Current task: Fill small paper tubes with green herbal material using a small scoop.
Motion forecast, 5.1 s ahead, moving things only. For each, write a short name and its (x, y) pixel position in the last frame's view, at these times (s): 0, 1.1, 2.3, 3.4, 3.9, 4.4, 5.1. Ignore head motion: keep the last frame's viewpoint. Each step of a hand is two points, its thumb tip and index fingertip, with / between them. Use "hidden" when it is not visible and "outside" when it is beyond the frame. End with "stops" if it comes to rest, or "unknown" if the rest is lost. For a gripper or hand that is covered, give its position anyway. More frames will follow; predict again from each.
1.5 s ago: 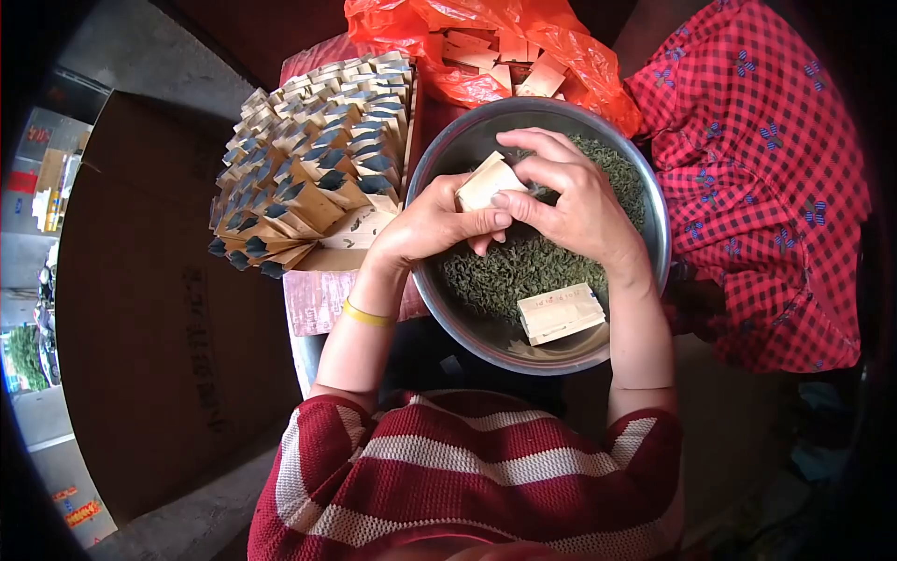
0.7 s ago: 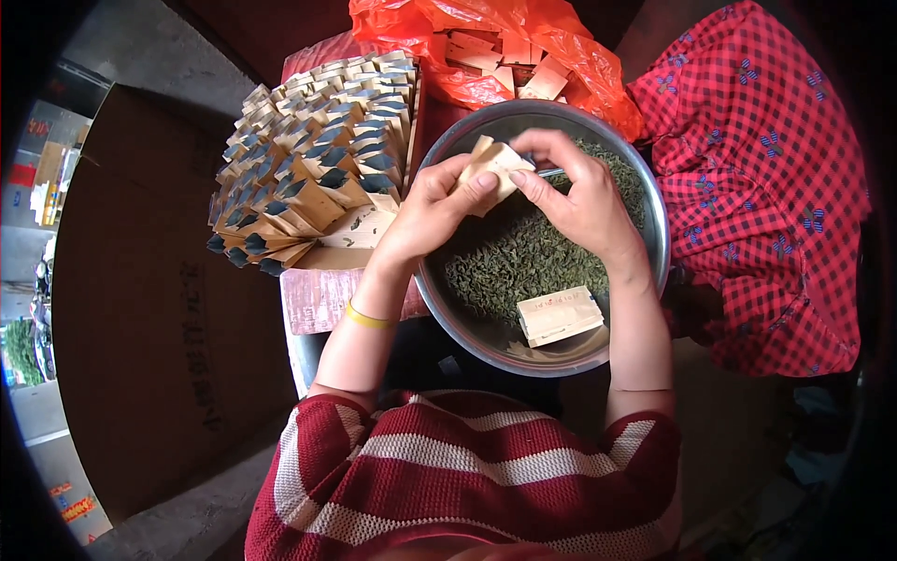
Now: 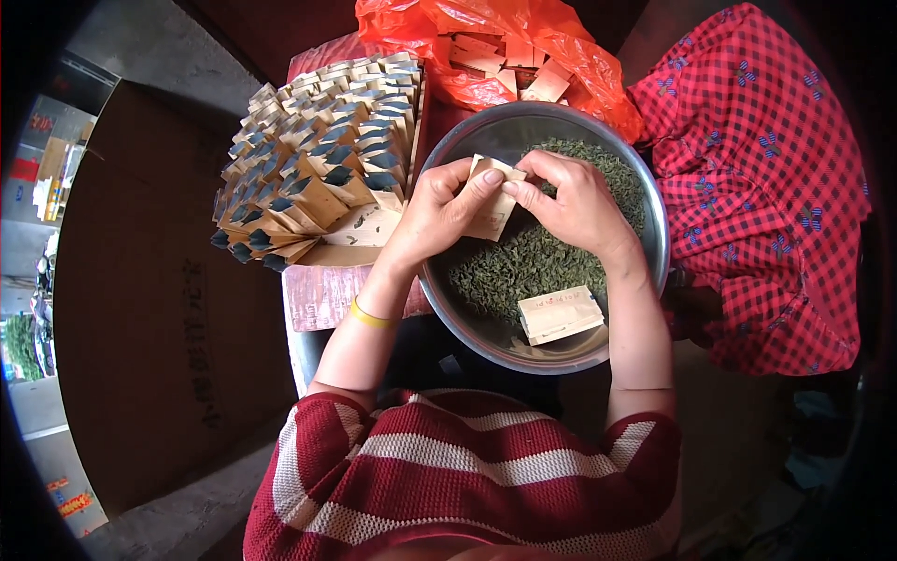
kraft paper pouch: (489, 199) (312, 215) (321, 200) stops
kraft paper pouch: (561, 314) (561, 314) (545, 307) (495, 204) (521, 170) (518, 175) (499, 170)
left hand: (497, 171)/(508, 183) (540, 193)/(529, 192) (532, 203)/(528, 208) (511, 165)/(508, 180) (535, 201)/(509, 135) (520, 197)/(511, 165) (511, 200)/(493, 138)
right hand: (510, 184)/(525, 176) (314, 219)/(316, 197) (549, 294)/(553, 288) (531, 176)/(532, 165) (548, 159)/(555, 163) (524, 188)/(517, 175) (546, 181)/(547, 173)

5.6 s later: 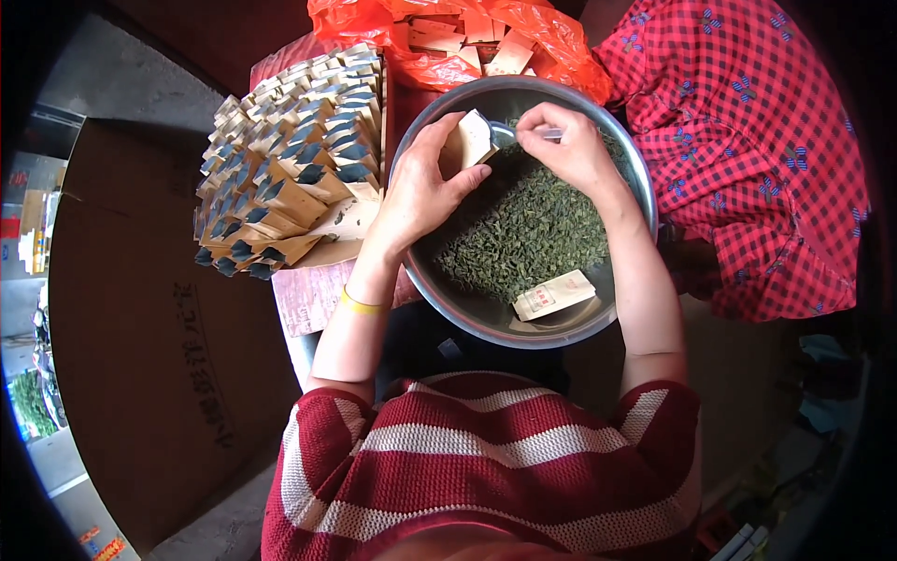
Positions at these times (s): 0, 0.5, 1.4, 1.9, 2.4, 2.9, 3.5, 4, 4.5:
small clear plastic scoop: (516, 133) (530, 125) (497, 140) (524, 129) (516, 132) (502, 130) hidden hidden (519, 120)
right hand: (520, 134)/(522, 129) (556, 99)/(555, 116) (502, 137)/(501, 136) (532, 114)/(535, 110) (521, 107)/(516, 123) (524, 120)/(524, 115) (489, 142)/(491, 139) (574, 73)/(559, 82) (545, 109)/(542, 103)

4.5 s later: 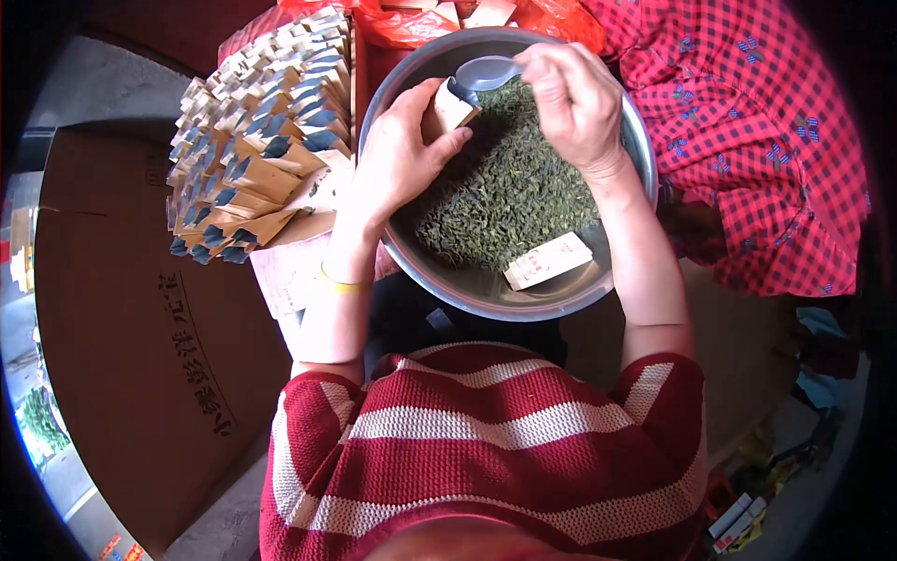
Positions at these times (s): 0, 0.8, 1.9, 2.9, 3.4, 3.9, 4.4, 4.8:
kraft paper pouch: (448, 111) (451, 106) (450, 100) (454, 117) (465, 110) (469, 112) (312, 163) (317, 161)
small clear plastic scoop: (502, 70) (517, 59) hidden hidden hidden hidden hidden hidden
left hand: (466, 130)/(440, 78) (467, 129)/(438, 76) (473, 130)/(443, 77) (466, 144)/(464, 111) (478, 144)/(477, 106) (470, 128)/(472, 103) (422, 97)/(446, 77) (488, 134)/(492, 103)
right hand: (531, 57)/(528, 51) (556, 34)/(538, 39) (483, 106)/(480, 85) (489, 130)/(468, 104) (489, 130)/(475, 99) (506, 104)/(502, 84) (325, 134)/(310, 125) (294, 158)/(275, 141)

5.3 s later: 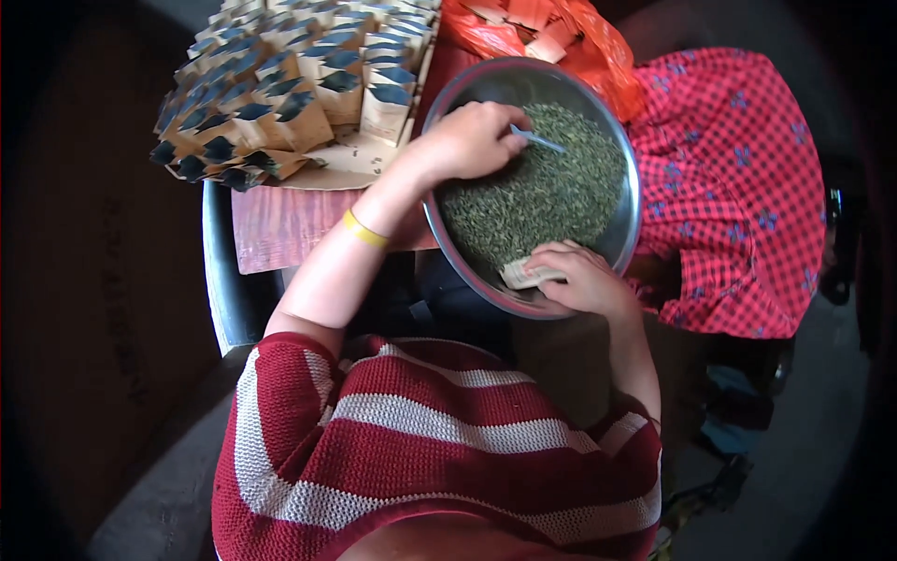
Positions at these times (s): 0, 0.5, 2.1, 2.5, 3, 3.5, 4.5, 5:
kraft paper pouch: (533, 272) (535, 216) hidden (510, 133) (516, 114) (508, 142) (522, 106) (513, 96)
small clear plastic scoop: (530, 137) (530, 137) (530, 137) (530, 137) (530, 137) (530, 137) (530, 137) (528, 118)
left hand: (519, 140)/(522, 125) (533, 168)/(532, 165) (510, 102)/(516, 89) (521, 130)/(530, 103) (534, 144)/(525, 125) (533, 148)/(513, 102) (521, 140)/(508, 86) (523, 132)/(503, 79)
right hand: (549, 283)/(535, 269) (542, 214)/(546, 209) (587, 111)/(588, 76) (540, 141)/(538, 92) (539, 127)/(524, 113) (527, 114)/(512, 107) (555, 109)/(547, 107) (541, 131)/(543, 124)

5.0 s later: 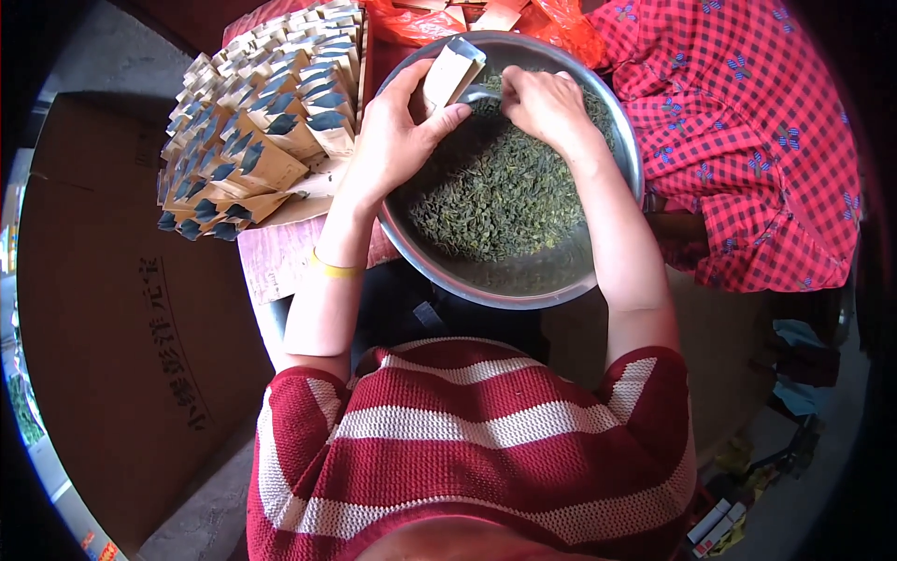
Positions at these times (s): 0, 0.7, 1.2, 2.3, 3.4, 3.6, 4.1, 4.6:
kraft paper pouch: (447, 77) (441, 72) (461, 91) (456, 82) (450, 81) (458, 82) (449, 96) (449, 103)
small clear plastic scoop: (491, 93) (489, 94) (530, 54) (505, 94) (514, 79) (515, 77) (483, 66) (491, 64)
right hand: (512, 101)/(514, 94) (483, 69)/(483, 81) (574, 23)/(554, 33) (517, 50)/(511, 68) (480, 88)/(477, 92) (527, 43)/(519, 56) (494, 58)/(496, 51) (522, 47)/(513, 49)

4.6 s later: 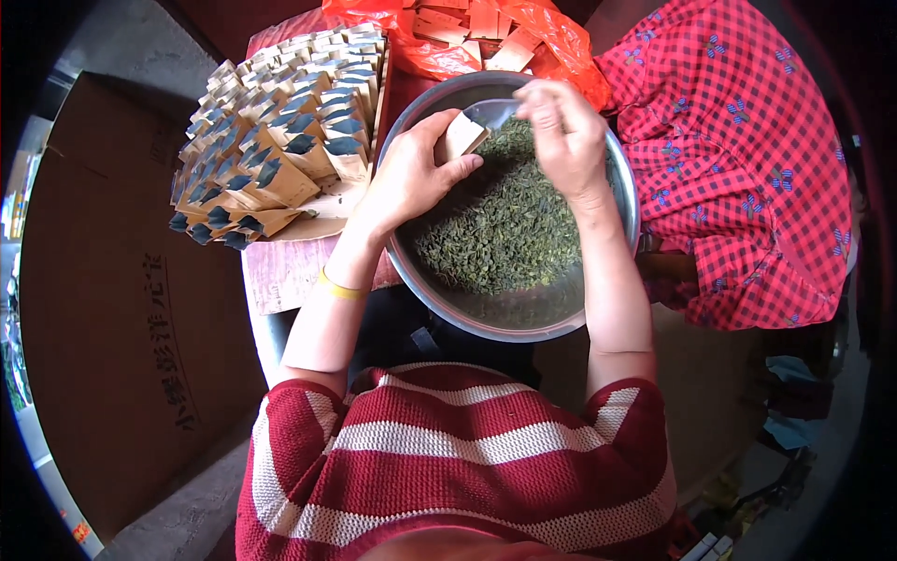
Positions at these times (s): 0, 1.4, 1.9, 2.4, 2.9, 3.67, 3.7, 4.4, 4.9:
kraft paper pouch: (461, 139) (484, 160) (482, 167) (482, 166) (482, 166) (480, 158) (482, 160) (472, 151) (485, 133)
left hand: (478, 161)/(457, 114) (492, 187)/(496, 173) (492, 185)/(490, 166) (494, 183)/(492, 158) (489, 172)/(490, 150) (494, 186)/(502, 161) (495, 187)/(503, 162) (494, 169)/(489, 157) (477, 130)/(478, 143)
right hand: (534, 91)/(526, 92) (494, 176)/(496, 156) (490, 176)/(491, 150) (488, 158)/(498, 137) (504, 144)/(523, 139) (496, 171)/(492, 148) (493, 175)/(493, 155) (483, 162)/(484, 149) (497, 137)/(497, 116)

